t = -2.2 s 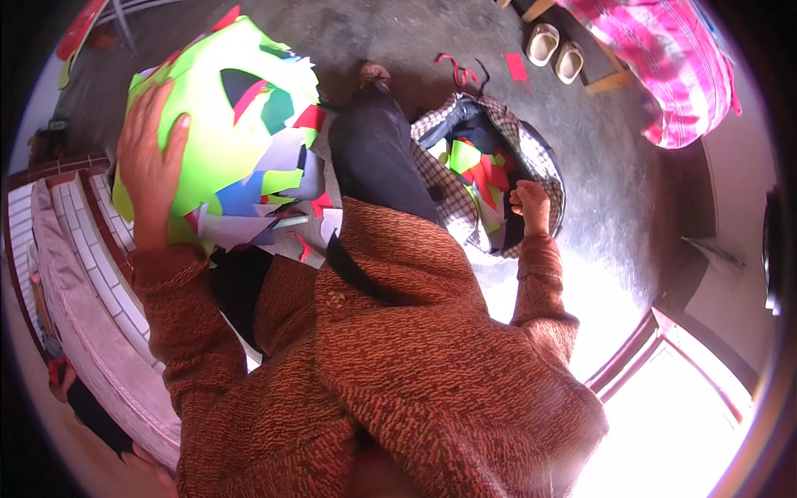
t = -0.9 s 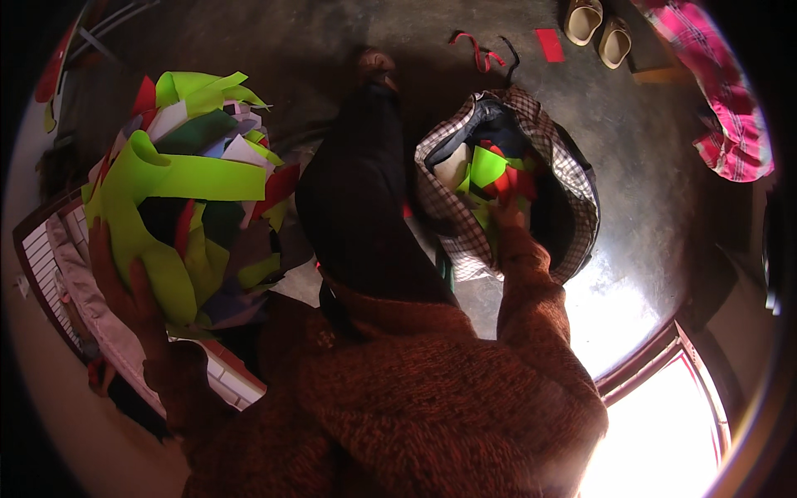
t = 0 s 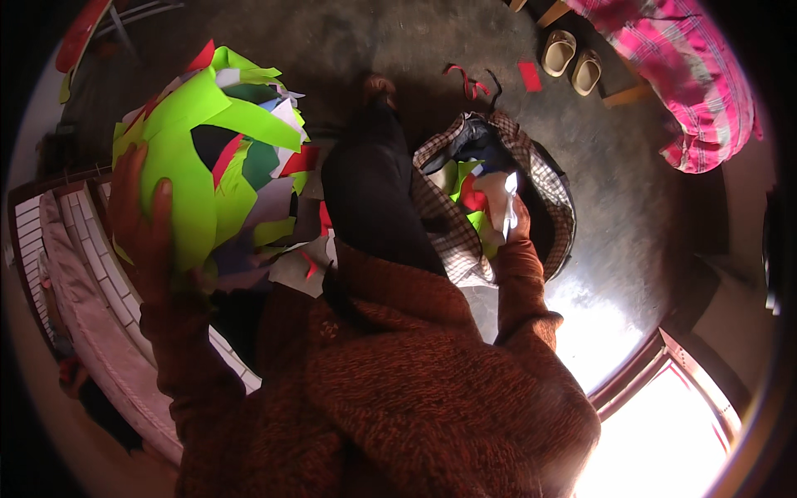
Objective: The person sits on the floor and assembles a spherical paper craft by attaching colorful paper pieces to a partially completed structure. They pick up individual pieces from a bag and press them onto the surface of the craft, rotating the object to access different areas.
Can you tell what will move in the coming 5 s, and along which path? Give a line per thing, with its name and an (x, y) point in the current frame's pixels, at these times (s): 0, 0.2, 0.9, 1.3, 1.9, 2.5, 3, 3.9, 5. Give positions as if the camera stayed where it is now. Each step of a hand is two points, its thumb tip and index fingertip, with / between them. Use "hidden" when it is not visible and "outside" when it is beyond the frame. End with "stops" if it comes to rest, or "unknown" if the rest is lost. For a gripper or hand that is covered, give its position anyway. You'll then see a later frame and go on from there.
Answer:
pale pink insole with red edge: (492, 189) (502, 169) (385, 6) (207, 112) (176, 158) (176, 156) (177, 154) stops
white fabric scrap: (509, 205) (516, 215) (421, 171) (210, 173) (179, 211) (186, 212) (191, 206) (201, 214) (210, 221)
left hand: (159, 183)/(142, 148) (160, 180)/(145, 147) (179, 173)/(151, 147) (173, 186)/(146, 163) (125, 219)/(102, 215) (136, 212)/(113, 203) (135, 213)/(100, 210) (121, 224)/(120, 205) (125, 220)/(121, 206)
right hand: (504, 200)/(500, 190) (492, 204)/(502, 175) (320, 95)/(302, 86) (191, 143)/(192, 138) (166, 191)/(166, 167) (186, 185)/(179, 172) (191, 182)/(183, 157) (194, 186)/(190, 177) (202, 188)/(197, 182)

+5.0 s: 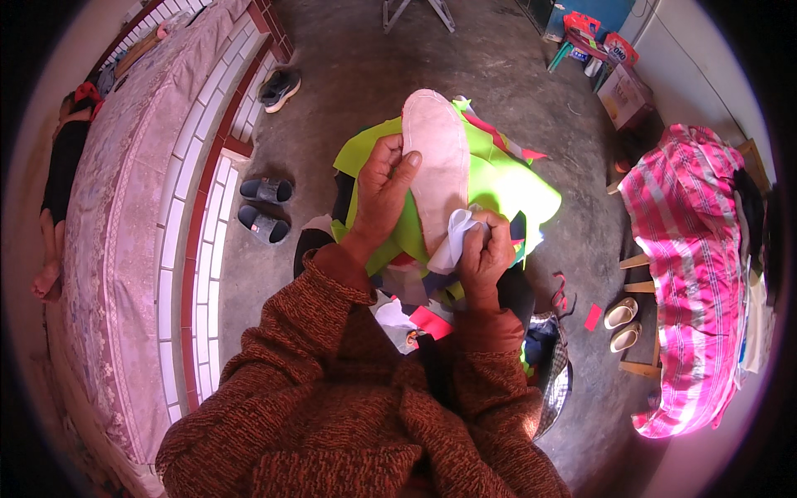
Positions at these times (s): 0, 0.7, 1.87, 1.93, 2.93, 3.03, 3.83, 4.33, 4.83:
pale pink insole with red edge: (437, 164) (437, 164) (488, 152) (488, 155) (490, 157) (490, 157) (465, 154) (460, 154) (477, 151)
left hand: (415, 154)/(418, 141) (405, 154)/(415, 142) (480, 113)/(484, 102) (481, 119)/(484, 102) (481, 145)/(491, 92) (480, 146)/(490, 93) (462, 119)/(471, 88) (458, 110)/(466, 89) (464, 120)/(461, 83)

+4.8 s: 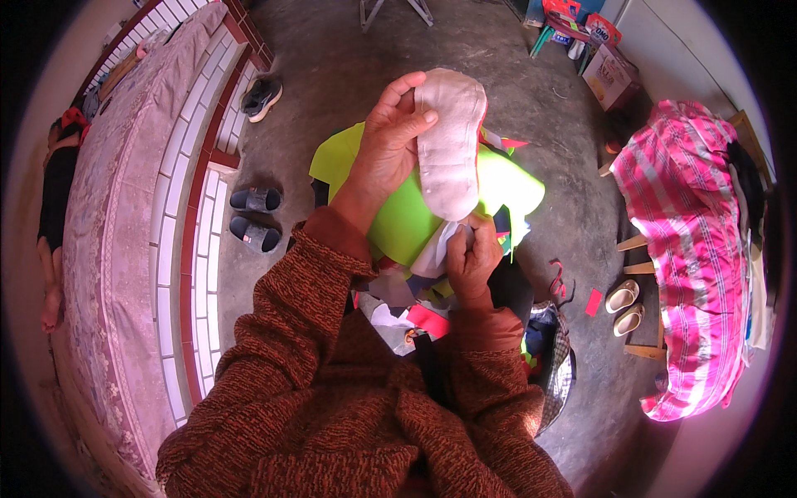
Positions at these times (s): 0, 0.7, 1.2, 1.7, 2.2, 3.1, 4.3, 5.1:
pale pink insole with red edge: (448, 144) (455, 128) (457, 125) (457, 137) (452, 136) (449, 145) stops
white fabric scrap: (435, 249) (436, 246) (435, 242) (437, 246) (441, 249) (459, 247) stops
left hand: (431, 114)/(426, 76) (440, 124)/(417, 66) (437, 121)/(415, 64) (438, 120)/(424, 71) (434, 116)/(429, 78) (425, 113)/(427, 95) (412, 107)/(418, 95) (425, 102)/(438, 99)
right hand: (458, 228)/(461, 221) (459, 227)/(461, 221) (459, 223)/(463, 221) (453, 220)/(478, 205) (460, 222)/(467, 215) (491, 209)/(495, 200) (501, 210)/(495, 208) (503, 209)/(491, 200)

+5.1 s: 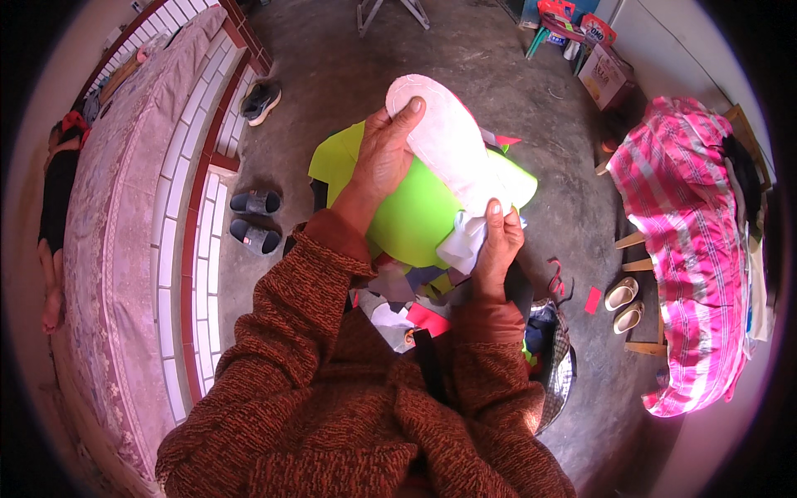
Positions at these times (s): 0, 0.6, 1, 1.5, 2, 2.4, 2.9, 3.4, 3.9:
left hand: (419, 101)/(432, 98) (388, 93)/(416, 91) (386, 90)/(416, 91) (369, 87)/(420, 86) (390, 91)/(417, 93) (372, 87)/(418, 92) (365, 88)/(419, 88) (389, 91)/(422, 89) (430, 124)/(435, 107)
right hand: (498, 204)/(487, 196) (500, 205)/(483, 199) (503, 204)/(487, 193) (510, 203)/(494, 190) (514, 205)/(497, 189) (516, 205)/(496, 190) (530, 211)/(498, 191) (504, 207)/(493, 194) (496, 207)/(491, 195)

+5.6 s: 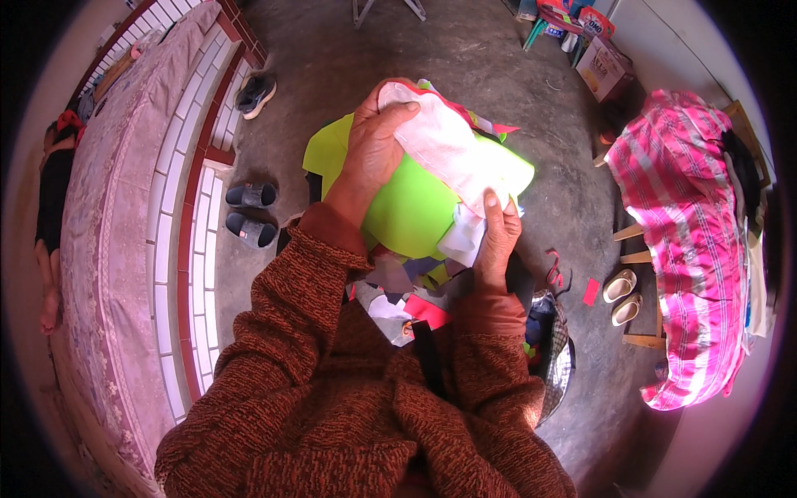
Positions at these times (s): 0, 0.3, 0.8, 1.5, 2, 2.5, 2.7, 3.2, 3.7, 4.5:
left hand: (414, 105)/(415, 91) (404, 87)/(418, 82) (394, 83)/(414, 81) (386, 81)/(404, 79) (406, 89)/(405, 85) (399, 85)/(400, 82) (399, 85)/(401, 83) (387, 79)/(403, 82) (386, 80)/(401, 78) (360, 78)/(412, 76)

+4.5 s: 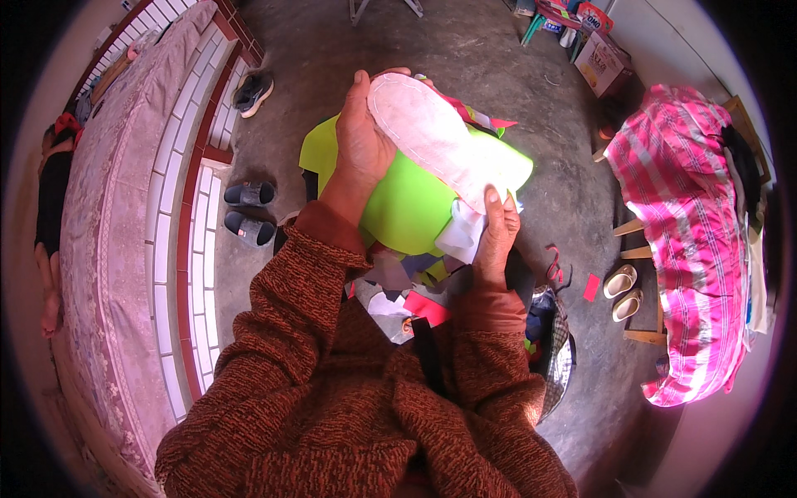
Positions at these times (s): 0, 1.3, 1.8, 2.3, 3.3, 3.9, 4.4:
pale pink insole with red edge: (437, 139) (438, 141) (439, 139) (434, 138) (450, 139) (408, 118) (401, 183)
white fabric scrap: (461, 232) (462, 232) (462, 231) (462, 231) (479, 258) (471, 249) (471, 250)
left hand: (356, 74)/(409, 71) (369, 74)/(406, 74) (408, 87)/(411, 78) (404, 88)/(412, 86) (420, 90)/(418, 87) (352, 61)/(360, 55) (387, 128)/(358, 89)

